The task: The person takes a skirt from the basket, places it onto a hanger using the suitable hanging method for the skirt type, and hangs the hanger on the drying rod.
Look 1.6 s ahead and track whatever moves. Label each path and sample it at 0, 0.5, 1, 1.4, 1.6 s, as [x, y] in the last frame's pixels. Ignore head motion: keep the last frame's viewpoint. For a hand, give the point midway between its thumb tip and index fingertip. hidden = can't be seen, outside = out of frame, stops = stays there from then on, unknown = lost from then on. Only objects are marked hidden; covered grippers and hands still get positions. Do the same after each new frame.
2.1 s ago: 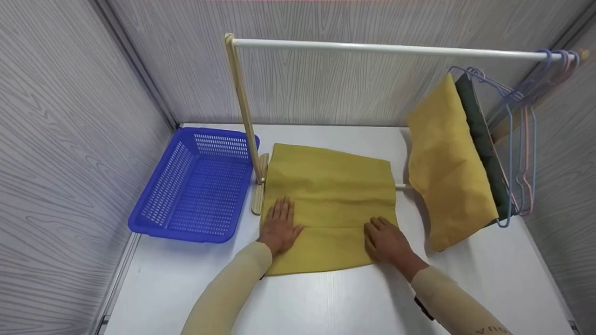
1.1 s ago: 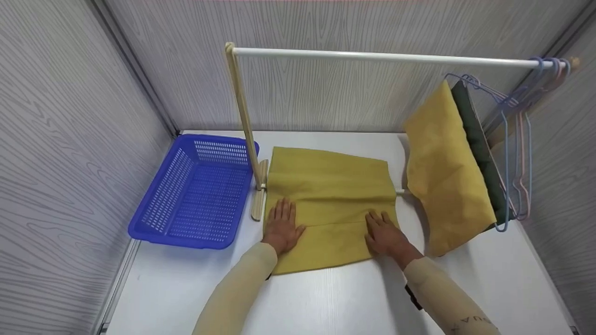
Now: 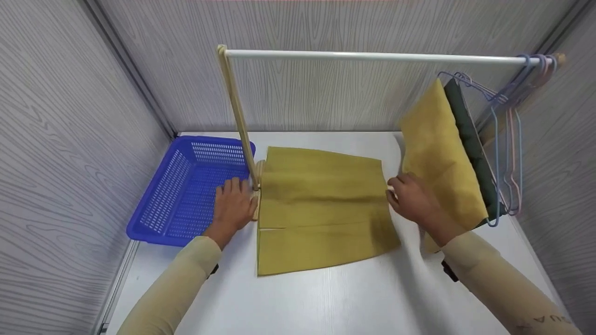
pink wire hanger: [510, 136] [510, 136] [510, 136] [510, 136] [508, 123]
left hand: [248, 187] [236, 197] stops
right hand: [385, 183] [449, 138] [516, 137] [507, 139] [507, 144]

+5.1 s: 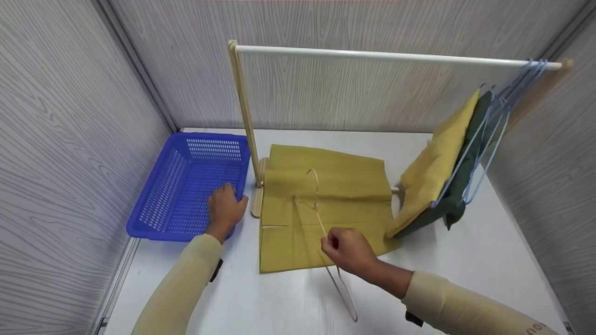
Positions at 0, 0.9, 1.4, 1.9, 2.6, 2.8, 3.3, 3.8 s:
pink wire hanger: [323, 233] [378, 197] [396, 192] [420, 188] [417, 201] [408, 197] [412, 200] [414, 196]
left hand: [236, 190] [246, 184] [286, 195] [315, 216] [369, 239] [364, 237] [363, 241] [362, 236]
right hand: [324, 240] [383, 209] [400, 200] [425, 197] [419, 210] stops

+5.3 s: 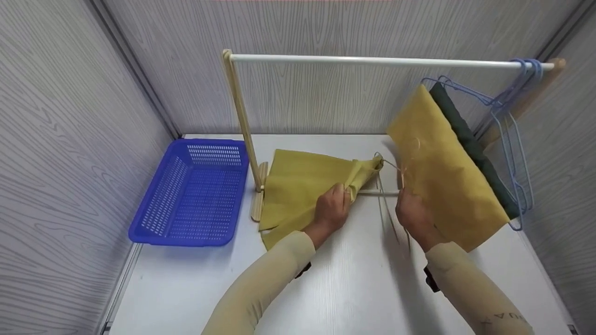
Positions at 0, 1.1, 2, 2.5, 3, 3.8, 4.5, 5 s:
mustard yellow skirt with slit: [309, 193] [321, 200] [326, 209] stops
pink wire hanger: [397, 188] [386, 193] [378, 197] [369, 207] [368, 211] [368, 215] [377, 219] [372, 218]
left hand: [341, 189] [355, 218] [375, 238] [364, 238] [345, 199] [357, 191] [373, 192] [364, 196]
right hand: [399, 192] [384, 192] [373, 197] [366, 210] [365, 218] [384, 214] [381, 219] [382, 219]

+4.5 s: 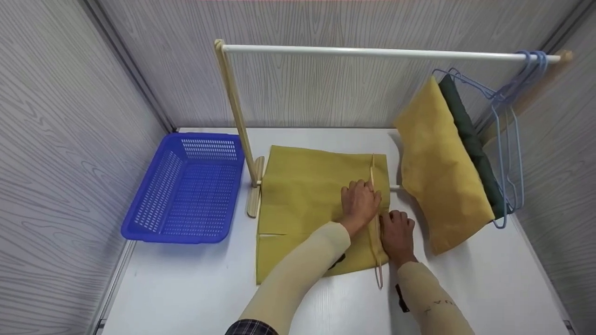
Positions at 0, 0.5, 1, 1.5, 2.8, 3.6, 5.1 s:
pink wire hanger: [374, 214] [369, 214] [359, 213] [351, 209] [332, 202] [322, 197] [324, 184]
left hand: [371, 188] [361, 191] [355, 189] [347, 186] [325, 179] [317, 174] [322, 161]
right hand: [378, 214] [380, 214] [379, 213] [379, 213] [379, 214] [379, 213] [316, 206]

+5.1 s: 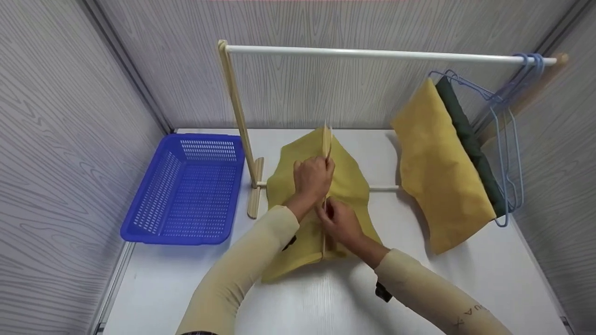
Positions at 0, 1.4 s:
mustard yellow skirt with slit: [321, 200] [373, 176]
pink wire hanger: [326, 184] [400, 129]
left hand: [324, 161] [234, 190]
right hand: [318, 206] [399, 158]

